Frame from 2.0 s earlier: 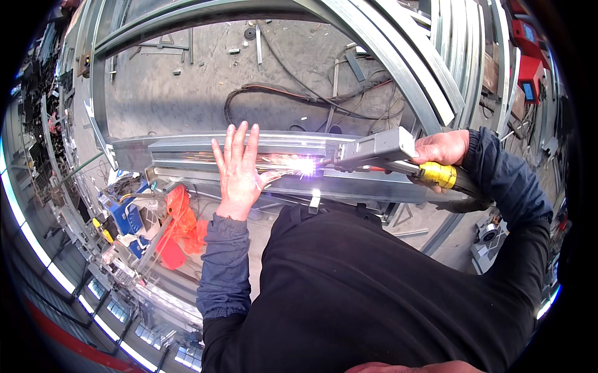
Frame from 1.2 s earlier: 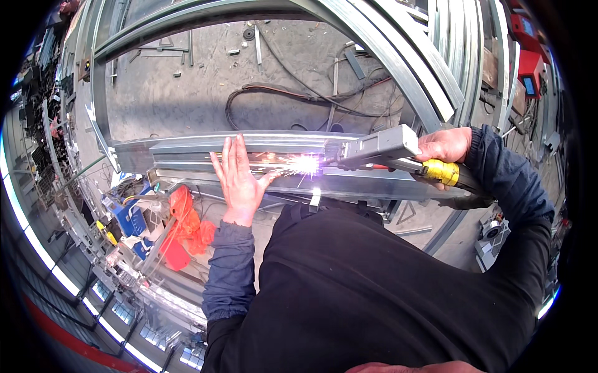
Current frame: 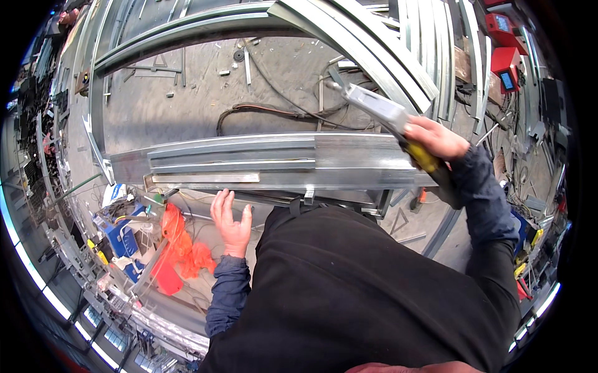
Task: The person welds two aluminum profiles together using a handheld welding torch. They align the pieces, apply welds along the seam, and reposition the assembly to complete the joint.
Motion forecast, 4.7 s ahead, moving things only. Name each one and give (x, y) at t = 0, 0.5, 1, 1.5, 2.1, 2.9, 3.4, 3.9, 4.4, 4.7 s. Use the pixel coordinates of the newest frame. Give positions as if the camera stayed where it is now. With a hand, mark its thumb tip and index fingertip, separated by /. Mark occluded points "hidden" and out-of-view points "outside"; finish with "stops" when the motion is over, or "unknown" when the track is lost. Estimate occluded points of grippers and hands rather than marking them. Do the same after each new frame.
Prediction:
handheld welding torch with yellow collar: (391, 117) (366, 102) (373, 101) stops
welded pair of metal profiles: (234, 155) (234, 155) (234, 155) (234, 155) (222, 150) (270, 144) (482, 61) (469, 59) (460, 56) (463, 56)
left hand: (246, 208)/(231, 192) (242, 210)/(235, 197) (228, 214)/(221, 203) (228, 213)/(222, 203) (219, 217)/(214, 206) (226, 207)/(223, 196) (263, 213)/(260, 201) (252, 225)/(246, 213) (266, 219)/(259, 207) (271, 221)/(264, 208)
right hand: (404, 127)/(389, 129) (363, 113)/(368, 103) (375, 115)/(382, 106) (295, 149)/(292, 108) (258, 161)/(253, 127) (299, 159)/(297, 124) (479, 111)/(492, 101) (456, 79)/(470, 85) (450, 76)/(459, 79) (402, 48)/(408, 39)

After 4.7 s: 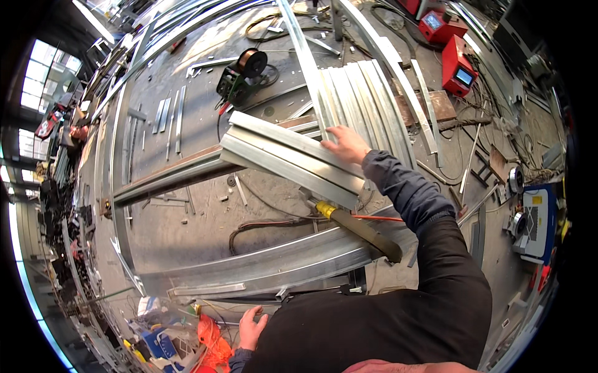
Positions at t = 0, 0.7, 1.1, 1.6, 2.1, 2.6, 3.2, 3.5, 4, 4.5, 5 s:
silver metal channel profile: (299, 141) (291, 133) (300, 119) (224, 271) (200, 273) (209, 279) (213, 280) (210, 282) stops
silver metal channel profile: (294, 153) (289, 146) (299, 129) (229, 260) (214, 310) (216, 312) (216, 299) (219, 294) (219, 287) (217, 291) (213, 295)
left hand: (267, 317)/(260, 308) (275, 325)/(267, 317) (271, 328)/(264, 320) (267, 285)/(270, 258) (220, 305)/(229, 295) (229, 309)/(235, 301) (222, 292)/(233, 287) (219, 288)/(231, 283) (219, 281)/(231, 279) (217, 284)/(236, 289) (187, 307)/(194, 308)
right hand: (325, 144)/(332, 128) (305, 147)/(320, 134) (321, 136)/(334, 129) (285, 281)/(283, 259) (237, 276)/(241, 262) (232, 275)/(232, 267) (234, 276)/(235, 269) (231, 278)/(233, 270) (229, 276)/(231, 267) (230, 282)/(229, 274) (228, 283)/(230, 272)

